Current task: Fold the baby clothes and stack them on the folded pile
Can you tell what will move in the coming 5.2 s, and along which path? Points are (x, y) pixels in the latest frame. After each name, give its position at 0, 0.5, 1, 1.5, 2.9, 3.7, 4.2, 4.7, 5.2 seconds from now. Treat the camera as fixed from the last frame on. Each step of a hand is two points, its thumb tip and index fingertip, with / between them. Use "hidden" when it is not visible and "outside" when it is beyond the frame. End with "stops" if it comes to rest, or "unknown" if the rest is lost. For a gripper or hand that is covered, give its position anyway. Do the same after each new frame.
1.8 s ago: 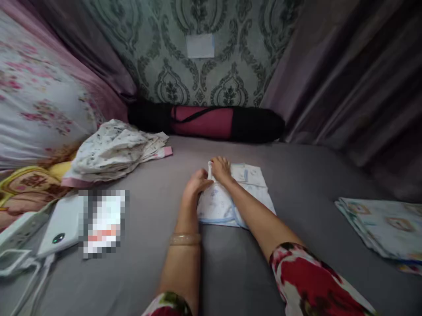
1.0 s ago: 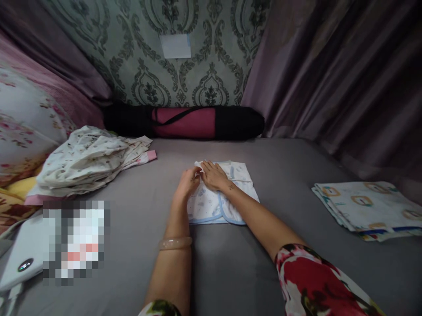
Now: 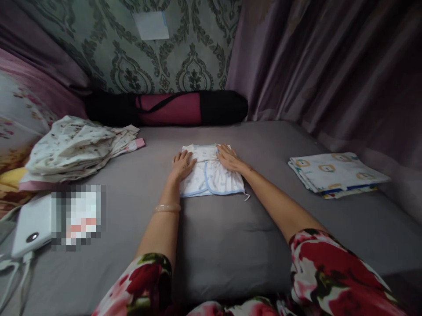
white baby shirt with blue trim: (210, 170) (209, 170) (209, 171) (210, 174) (208, 170) (208, 171) (208, 171) (209, 162) (207, 154)
left hand: (195, 160)/(193, 154) (202, 170)/(201, 161) (209, 185)/(212, 175) (184, 201)/(188, 196) (197, 168)/(197, 161) (193, 196)/(194, 199) (175, 193)/(184, 187) (178, 172)/(182, 171) (181, 148)/(184, 149)
right hand: (218, 154)/(216, 147) (217, 180)/(216, 168) (213, 193)/(211, 179) (247, 196)/(236, 191) (245, 194)/(238, 192) (248, 191)/(239, 192) (246, 190)/(235, 183) (239, 168)/(234, 167) (233, 144)/(229, 144)

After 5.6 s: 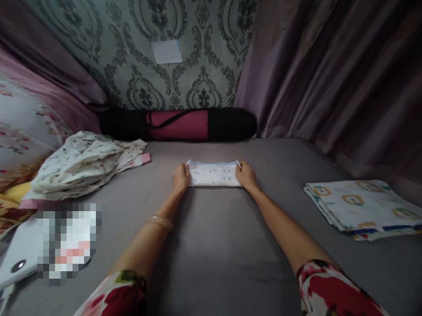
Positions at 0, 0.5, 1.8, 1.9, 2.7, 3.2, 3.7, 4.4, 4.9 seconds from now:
left hand: (187, 166)/(189, 168) (187, 166)/(186, 168) (209, 173)/(207, 166) (209, 173)/(207, 166) (209, 168)/(207, 162) (208, 172)/(205, 166) (205, 173)/(200, 166) (196, 171)/(190, 164) (187, 168)/(187, 162)
right hand: (238, 165)/(237, 166) (238, 164)/(239, 167) (211, 176)/(208, 166) (211, 175)/(208, 166) (213, 170)/(211, 161) unknown

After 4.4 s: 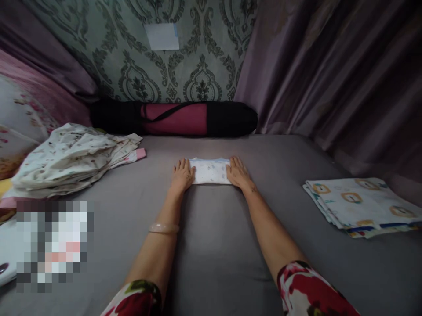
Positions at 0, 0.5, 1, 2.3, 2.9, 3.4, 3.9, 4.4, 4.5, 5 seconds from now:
left hand: (194, 167)/(188, 160) (185, 164)/(185, 158) unknown
right hand: (228, 165)/(231, 158) (223, 166)/(226, 159) (208, 166)/(209, 159) (185, 166)/(186, 158) (213, 168)/(216, 161) (227, 162)/(222, 160) (231, 164)/(223, 159) (231, 164)/(224, 158) (231, 163)/(225, 158) (232, 158)/(227, 157)

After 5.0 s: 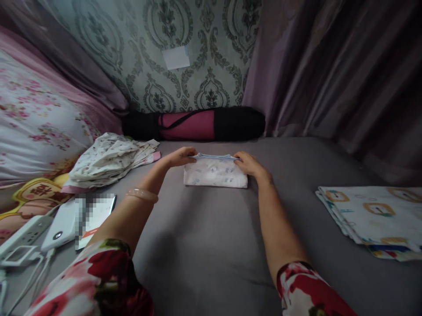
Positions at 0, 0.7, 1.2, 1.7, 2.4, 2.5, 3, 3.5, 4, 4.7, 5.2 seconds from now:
white baby shirt with blue trim: (216, 171) (213, 173) (213, 180) (212, 194) (214, 193) stops
left hand: (196, 161)/(197, 158) (188, 177)/(194, 175) (184, 191)/(198, 186) (179, 209)/(195, 203) (211, 191)/(212, 181) (211, 191)/(212, 180) (210, 191)/(210, 181) (198, 192)/(198, 182) (185, 184)/(189, 177) (181, 182)/(186, 176) (182, 181)/(186, 176)
right hand: (235, 161)/(232, 159) (241, 174)/(232, 175) (243, 188)/(230, 186) (247, 207)/(231, 200) (212, 193)/(211, 181) (212, 193)/(211, 180) (213, 193)/(211, 181) (205, 191)/(207, 179) (194, 188)/(199, 177) (184, 191)/(187, 178) (187, 187)/(190, 176)

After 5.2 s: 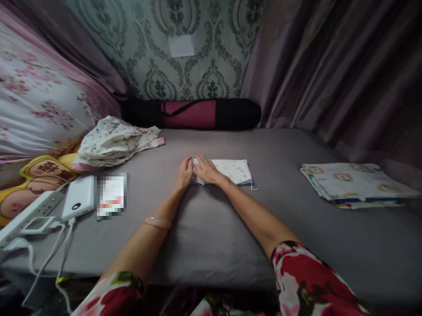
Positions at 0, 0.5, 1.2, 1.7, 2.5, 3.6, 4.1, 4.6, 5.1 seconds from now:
white baby shirt with blue trim: (222, 172) (220, 171) (221, 171) (222, 170) (221, 172) (222, 173) (223, 174) (243, 173) (337, 174)
left hand: (191, 161)/(193, 158) (216, 170)/(216, 162) (214, 169)/(214, 161) (214, 171)/(212, 164) (209, 168)/(204, 162) (199, 170)/(194, 174) unknown
right hand: (197, 166)/(197, 157) (218, 169)/(217, 160) (223, 167)/(224, 157) (223, 169)/(225, 161) (232, 167)/(236, 160) (244, 172)/(246, 174) (242, 175)/(243, 168) (263, 173)/(262, 164) (367, 175)/(356, 167)

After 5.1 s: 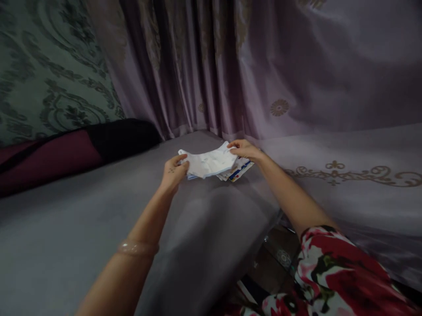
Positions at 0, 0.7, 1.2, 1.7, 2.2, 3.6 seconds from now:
white baby shirt with blue trim: (209, 163) (236, 149) (235, 153) stops
left hand: (188, 163)/(187, 156) (224, 158)/(217, 151) (224, 166)/(220, 159) (197, 177)/(194, 170) (131, 199)/(124, 196) (129, 197)/(128, 194)
right hand: (231, 152)/(226, 148) (250, 140)/(243, 136) (250, 143)/(244, 142) (236, 142)/(238, 143) (235, 144)/(237, 146) (180, 176)/(181, 168)

